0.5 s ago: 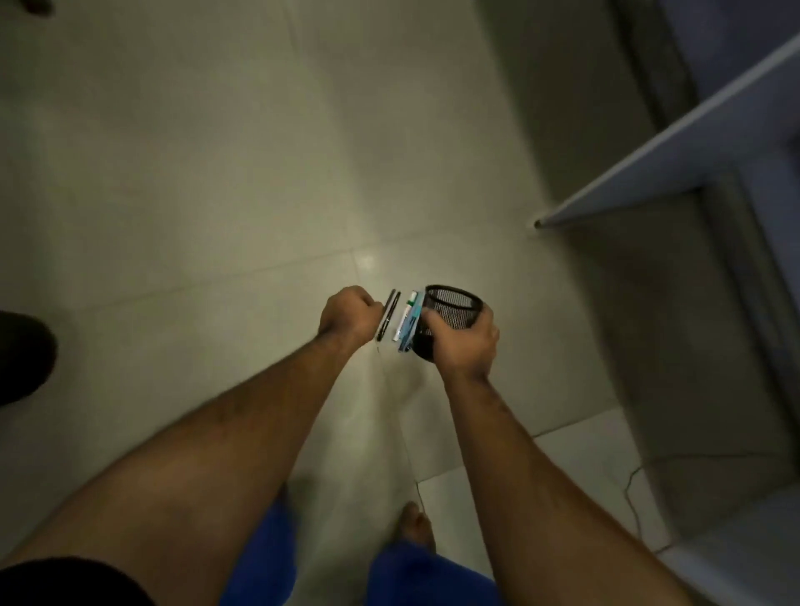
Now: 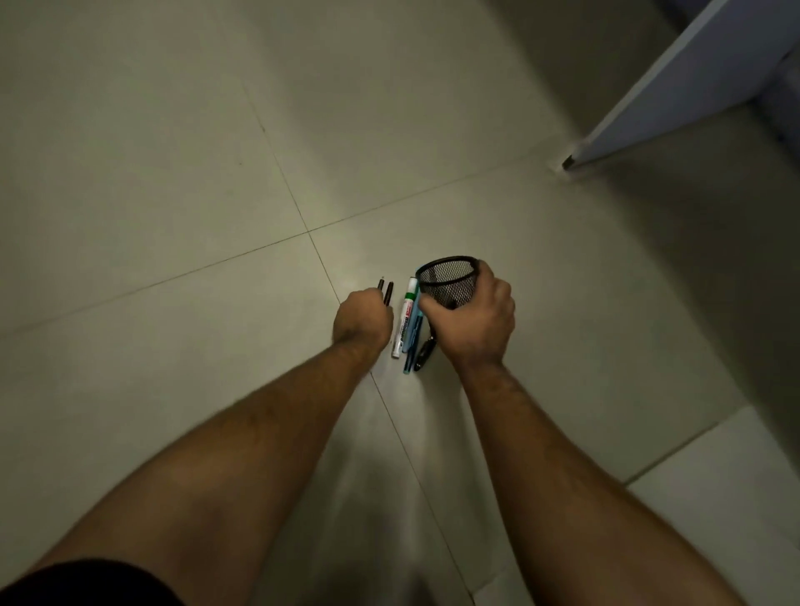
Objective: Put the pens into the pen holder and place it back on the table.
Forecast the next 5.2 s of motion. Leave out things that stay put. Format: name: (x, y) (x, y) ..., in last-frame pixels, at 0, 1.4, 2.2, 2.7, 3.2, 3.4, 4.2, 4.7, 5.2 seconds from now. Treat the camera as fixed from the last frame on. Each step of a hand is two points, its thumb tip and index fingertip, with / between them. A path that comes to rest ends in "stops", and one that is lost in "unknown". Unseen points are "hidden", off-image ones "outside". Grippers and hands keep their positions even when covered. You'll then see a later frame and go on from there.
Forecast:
black mesh pen holder: (449, 290) (460, 293) (439, 298) (473, 300) (498, 310) (504, 315) (497, 312) (514, 317) (494, 319)
black pen: (388, 297) (444, 278) (422, 279) (482, 274) (504, 276) (512, 284) (511, 286) (541, 280) (511, 282)
slim black pen: (380, 289) (380, 289) (373, 347) (431, 267) (511, 283) (522, 277) (522, 282) (545, 290) hidden
white marker with green cap: (405, 317) (405, 317) (405, 317) (405, 317) (405, 317) (405, 317) (474, 236) (531, 292) (501, 294)
left hand: (382, 307)/(378, 311) (452, 275)/(434, 270) (366, 339)/(367, 329) (430, 260)/(430, 224) (491, 293)/(481, 271) (431, 272)/(430, 267) (470, 236)/(465, 236) (445, 282)/(451, 274) (411, 333)/(409, 323)
right hand: (422, 294)/(476, 263) (443, 319)/(481, 267) (420, 318)/(461, 271) (451, 305)/(497, 274) (474, 312)/(518, 282) (480, 319)/(526, 290) (472, 315)/(518, 286) (488, 319)/(541, 293) (472, 324)/(517, 295)

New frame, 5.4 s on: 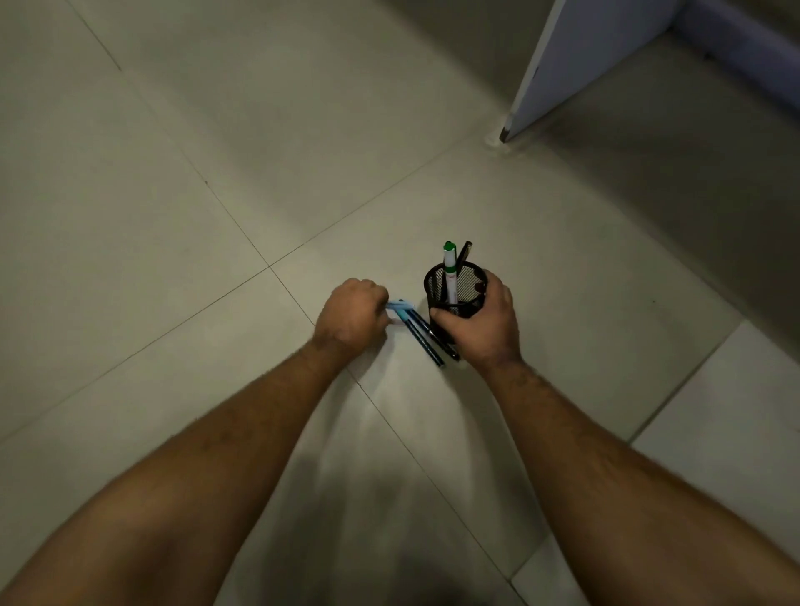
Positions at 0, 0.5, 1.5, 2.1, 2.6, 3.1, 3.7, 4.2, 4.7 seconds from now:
black mesh pen holder: (455, 299) (468, 293) (479, 298) (492, 289) (496, 307) (466, 293) (447, 189) hidden hidden
black pen: (464, 257) (476, 253) (491, 259) (501, 245) (517, 268) (470, 257) (478, 106) hidden hidden
white marker with green cap: (450, 272) (468, 264) (489, 266) (495, 252) (507, 278) (462, 274) outside hidden hidden
light blue pen: (392, 304) (452, 231) (472, 279) (479, 261) (490, 284) (448, 278) (425, 82) hidden hidden
dark pen with teal cap: (420, 337) (420, 337) (399, 314) (503, 276) (509, 289) (470, 278) (484, 86) hidden hidden
glossy black pen with silver trim: (434, 334) (434, 334) (434, 334) (434, 334) (444, 319) (450, 292) (424, 80) hidden hidden
left hand: (387, 306)/(383, 304) (448, 232)/(437, 213) (407, 297)/(390, 307) (476, 271)/(473, 262) (448, 315)/(431, 315) (439, 293)/(440, 279) (353, 145)/(358, 140) unknown
right hand: (432, 308)/(470, 270) (445, 306)/(488, 268) (455, 305)/(502, 271) (464, 297)/(509, 264) (470, 310)/(523, 284) (442, 309)/(482, 274) (407, 200)/(468, 149) unknown

